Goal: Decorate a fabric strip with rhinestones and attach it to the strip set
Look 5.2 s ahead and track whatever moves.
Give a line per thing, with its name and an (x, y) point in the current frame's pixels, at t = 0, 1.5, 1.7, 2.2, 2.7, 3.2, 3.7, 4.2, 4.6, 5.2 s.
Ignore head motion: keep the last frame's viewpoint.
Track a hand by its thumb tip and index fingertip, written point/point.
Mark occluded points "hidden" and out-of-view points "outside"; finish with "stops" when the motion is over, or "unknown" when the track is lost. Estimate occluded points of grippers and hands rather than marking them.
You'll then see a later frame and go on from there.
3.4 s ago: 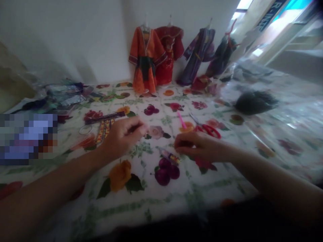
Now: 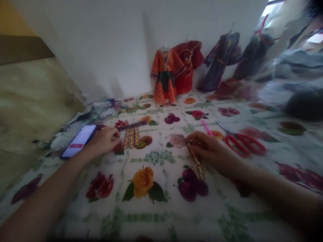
yellow patterned fabric strip with dark edges: (196, 160) (206, 161) (207, 161) (204, 157) stops
red-handled scissors: (239, 141) (239, 141) (239, 141) (239, 141) (239, 141) (238, 140) (240, 139) (224, 126) (208, 150) (207, 153)
small roll of white tape: hidden (184, 145) (184, 144) (178, 144) (176, 143) (173, 141) (171, 139) (170, 138) (169, 136) (168, 135)
left hand: (121, 138)/(118, 135) (183, 151)/(182, 154) (185, 150)/(185, 151) (186, 146)/(187, 148) (186, 145)/(185, 147) (183, 141)/(183, 142) (180, 138)/(181, 138) (175, 131)/(175, 129) (173, 129)/(174, 128) (176, 133)/(177, 131)
right hand: (188, 145)/(186, 142) (194, 151)/(195, 151) (197, 152)/(198, 152) (203, 142)/(201, 140) (205, 139)/(202, 139) (236, 142)/(237, 139) (239, 145)/(234, 126) (219, 128)/(210, 115) (205, 155)/(195, 140) (204, 161)/(192, 145)

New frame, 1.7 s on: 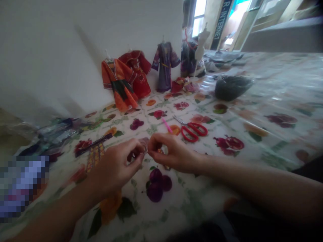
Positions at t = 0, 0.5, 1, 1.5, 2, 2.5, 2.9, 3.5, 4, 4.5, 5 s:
red-handled scissors: (190, 129) (190, 129) (190, 129) (191, 129) (191, 128) (169, 122) (165, 146) (163, 149) stops
small roll of white tape: (140, 149) (133, 152) (133, 151) (130, 149) (128, 148) (127, 147) (127, 146) stops
left hand: (142, 155)/(143, 156) (140, 152)/(143, 152) (142, 150)/(143, 152) (139, 146)/(140, 147) (136, 144)/(138, 144) (130, 139)/(132, 137) (129, 137)/(131, 135) (133, 140)/(135, 138) stops
right hand: (152, 154)/(152, 154) (160, 141)/(159, 140) (161, 137)/(160, 138) (188, 131)/(190, 128) (190, 134)/(184, 118) (163, 127)/(157, 116) (160, 153)/(154, 141) (159, 159)/(151, 146) stops

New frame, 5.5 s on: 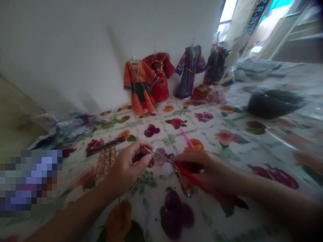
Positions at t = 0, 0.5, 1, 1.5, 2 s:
left hand: (151, 154)/(154, 151) (151, 155)/(154, 151) (151, 155)/(153, 151) (150, 153)/(152, 146) (153, 153)/(153, 158)

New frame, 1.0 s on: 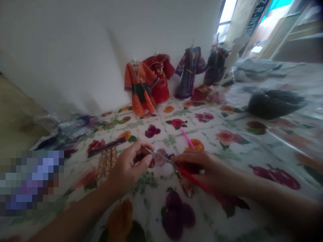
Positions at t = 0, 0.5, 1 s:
left hand: (152, 155)/(154, 152) (151, 153)/(153, 147) (154, 154)/(154, 159)

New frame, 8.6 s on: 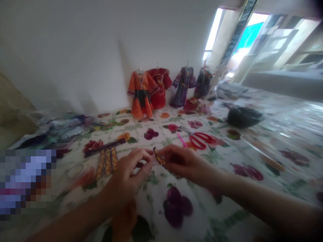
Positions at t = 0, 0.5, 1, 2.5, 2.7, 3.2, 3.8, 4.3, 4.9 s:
yellow patterned fabric strip with dark edges: (159, 158) (151, 164) (155, 176) (164, 171) (165, 171) (166, 171) (166, 175) (167, 176) (164, 180)
small piece of white tape: (153, 156) (147, 154) (152, 164) (156, 168) (155, 167) (156, 168) (156, 169) (155, 170) (152, 163)
left hand: (152, 161)/(153, 168) (146, 152)/(146, 159) (152, 160)/(151, 169) (153, 164)/(154, 169) (153, 167)/(154, 170) (155, 170)/(157, 173) (154, 170)/(154, 172) (152, 173)/(151, 178) (151, 165)/(147, 170)
right hand: (163, 166)/(158, 160) (154, 168)/(153, 164) (158, 176)/(154, 170) (159, 167)/(160, 165) (157, 168)/(159, 166) (157, 169)/(160, 171) (157, 171)/(161, 172) (157, 173)/(161, 174) (157, 169)/(157, 175)

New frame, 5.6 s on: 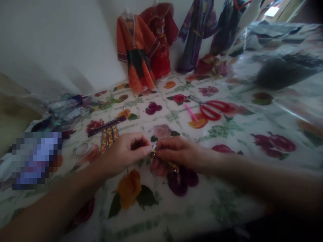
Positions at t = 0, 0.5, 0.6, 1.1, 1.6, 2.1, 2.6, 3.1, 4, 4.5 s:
right hand: (154, 152)/(155, 159) (154, 151)/(154, 158) (154, 152)/(155, 158) (154, 151)/(156, 157) (154, 152)/(156, 158) (153, 153)/(157, 158) (154, 152)/(157, 158) (154, 149)/(157, 161) (156, 141)/(158, 153) (156, 144)/(159, 157)

